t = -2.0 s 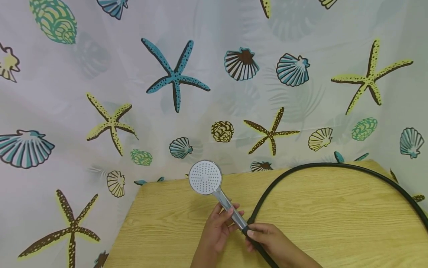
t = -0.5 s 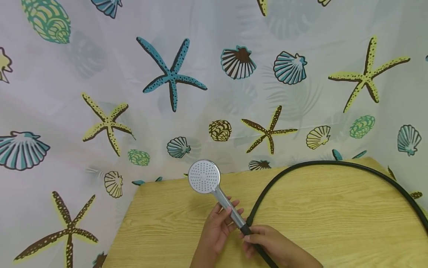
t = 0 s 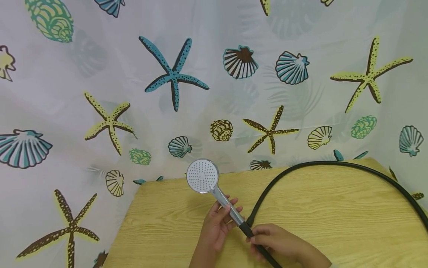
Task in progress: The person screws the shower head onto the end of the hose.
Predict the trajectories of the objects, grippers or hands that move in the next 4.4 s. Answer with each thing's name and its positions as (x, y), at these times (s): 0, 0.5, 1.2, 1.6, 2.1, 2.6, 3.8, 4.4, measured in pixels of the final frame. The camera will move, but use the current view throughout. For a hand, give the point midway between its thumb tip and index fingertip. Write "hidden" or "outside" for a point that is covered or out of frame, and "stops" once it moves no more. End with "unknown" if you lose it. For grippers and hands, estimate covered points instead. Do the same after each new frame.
chrome handheld shower head: (215, 191) (213, 191) (212, 190) (212, 192) (211, 190) (206, 189) (201, 187) (198, 189)
left hand: (217, 193) (215, 193) (216, 193) (215, 193) (214, 191) (209, 190) (202, 188) (199, 189)
right hand: (235, 230) (236, 230) (235, 228) (234, 228) (235, 227) (239, 233) (248, 241) (247, 239)

